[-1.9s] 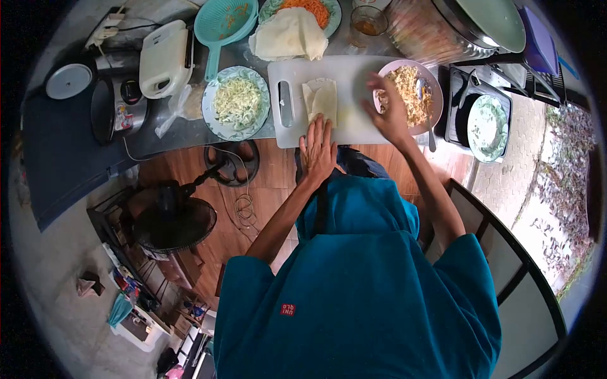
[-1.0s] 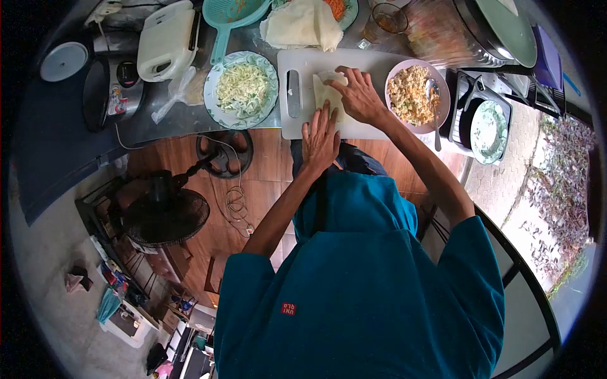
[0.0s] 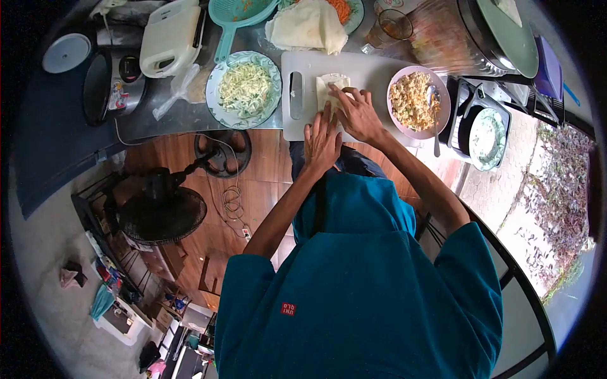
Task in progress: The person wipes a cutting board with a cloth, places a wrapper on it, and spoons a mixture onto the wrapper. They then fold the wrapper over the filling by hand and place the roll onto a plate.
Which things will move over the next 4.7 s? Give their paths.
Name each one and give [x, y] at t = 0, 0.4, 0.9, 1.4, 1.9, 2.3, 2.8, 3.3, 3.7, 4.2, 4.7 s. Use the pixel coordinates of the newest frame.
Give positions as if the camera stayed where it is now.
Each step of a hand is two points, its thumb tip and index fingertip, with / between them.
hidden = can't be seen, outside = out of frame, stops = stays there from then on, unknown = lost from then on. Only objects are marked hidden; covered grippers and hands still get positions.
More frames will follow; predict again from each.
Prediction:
left hand: [338, 135]/[334, 112] [335, 134]/[332, 111] [330, 89]/[311, 71] [326, 91]/[316, 85] [334, 92]/[326, 83] [337, 90]/[337, 79] [333, 90]/[334, 79] [334, 88]/[339, 86] [332, 91]/[338, 85] [349, 137]/[341, 112] [350, 128]/[338, 103]
right hand: [338, 112]/[331, 86] [341, 110]/[339, 82] [341, 115]/[357, 91] [339, 113]/[352, 88] [340, 114]/[351, 89] [339, 115]/[349, 92] [331, 124]/[328, 98] [344, 114]/[348, 89] [340, 95]/[340, 66] [342, 96]/[334, 71] [334, 93]/[328, 69]

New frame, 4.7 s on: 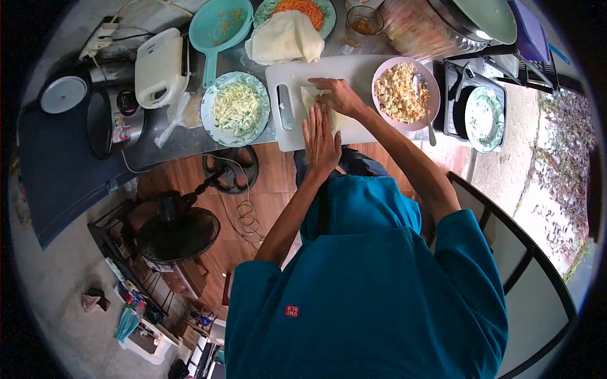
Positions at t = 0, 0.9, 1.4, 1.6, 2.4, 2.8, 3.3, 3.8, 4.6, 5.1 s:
left hand: [340, 131]/[325, 108] [328, 125]/[313, 102] [315, 113]/[311, 94] [313, 113]/[309, 101] [317, 101]/[321, 95] [317, 106]/[321, 97] [318, 100]/[319, 88] [315, 100]/[316, 94] [331, 137]/[332, 122] [334, 138]/[328, 115]
right hand: [320, 99]/[310, 77] [323, 107]/[313, 94] [323, 109]/[316, 100] [323, 112]/[315, 100] [325, 134]/[323, 124] [323, 131]/[323, 117] [324, 125]/[323, 104] [324, 123]/[320, 108] [324, 104]/[320, 96] [325, 101]/[319, 93]

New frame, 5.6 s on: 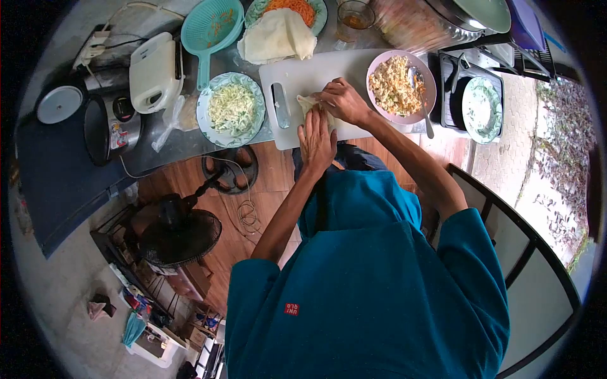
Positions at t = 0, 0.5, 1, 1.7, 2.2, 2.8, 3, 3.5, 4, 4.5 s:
left hand: [335, 132]/[322, 110] [314, 116]/[303, 96] [312, 122]/[303, 104] [316, 122]/[310, 104] [319, 116]/[315, 95] [316, 114]/[314, 95] [318, 106]/[315, 90] [319, 105]/[315, 89] [314, 112]/[310, 92] [315, 125]/[313, 101]
right hand: [322, 103]/[314, 95] [323, 114]/[315, 95] [327, 118]/[318, 100] [329, 120]/[321, 100] [331, 107]/[329, 83] [331, 107]/[324, 80] [332, 108]/[325, 83] [337, 115]/[341, 90] [334, 111]/[326, 82] [334, 116]/[324, 91]

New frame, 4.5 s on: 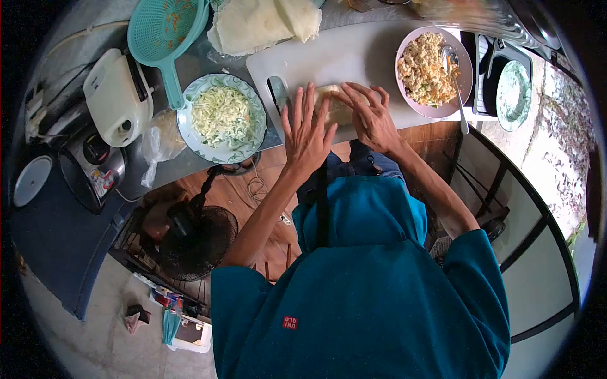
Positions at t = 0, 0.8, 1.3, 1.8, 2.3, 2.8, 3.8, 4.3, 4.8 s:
left hand: [333, 126]/[327, 96] [340, 124]/[318, 98] [332, 117]/[302, 100] [312, 94]/[295, 87] [315, 91]/[311, 92] [318, 90]/[319, 94] [314, 98]/[318, 104] [319, 101]/[321, 113] [317, 96]/[312, 96]
right hand: [356, 114]/[342, 85] [350, 85]/[341, 53] [356, 99]/[363, 69] [345, 88]/[357, 61] [343, 77]/[347, 51] [348, 84]/[349, 53] [350, 92]/[341, 62] [357, 95]/[345, 64] [354, 91]/[345, 60]

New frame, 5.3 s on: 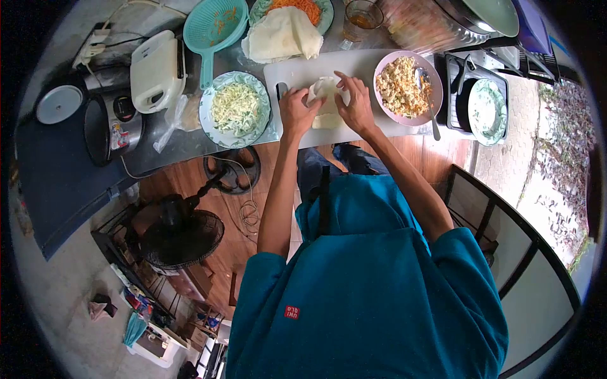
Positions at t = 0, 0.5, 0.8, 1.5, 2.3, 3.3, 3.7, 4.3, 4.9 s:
left hand: [320, 99]/[310, 90] [320, 95]/[319, 84] [320, 98]/[320, 94] [319, 104]/[321, 98] [325, 94]/[322, 78] [323, 95]/[320, 88] [323, 94]/[320, 86] [320, 105]/[323, 99] [325, 121]/[303, 98]
right hand: [337, 97]/[336, 74] [335, 110]/[330, 95] [346, 114]/[343, 95] [492, 129]/[496, 116] [484, 118]/[488, 103] [344, 121]/[328, 104] [330, 117]/[335, 97] [333, 108]/[337, 86] [337, 98]/[344, 73]

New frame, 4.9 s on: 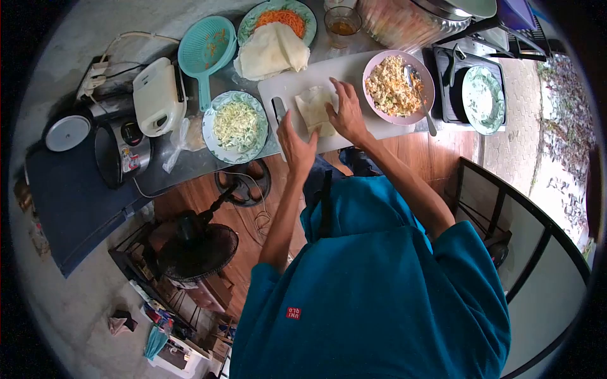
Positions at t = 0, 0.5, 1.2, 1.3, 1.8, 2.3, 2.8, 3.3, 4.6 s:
left hand: [319, 129]/[295, 110] [318, 131]/[301, 123] [320, 157]/[314, 153] [320, 153]/[311, 147] [326, 142]/[307, 135] [326, 143]/[310, 137] [320, 130]/[307, 125] [314, 126]/[308, 124] [303, 120]/[299, 125]
right hand: [328, 106]/[331, 82] [325, 124]/[333, 100] [310, 130]/[310, 104] [310, 127]/[309, 102] [311, 121]/[307, 96] [309, 118]/[299, 93] [345, 108]/[342, 83] [340, 123]/[337, 103] [358, 109]/[355, 94]

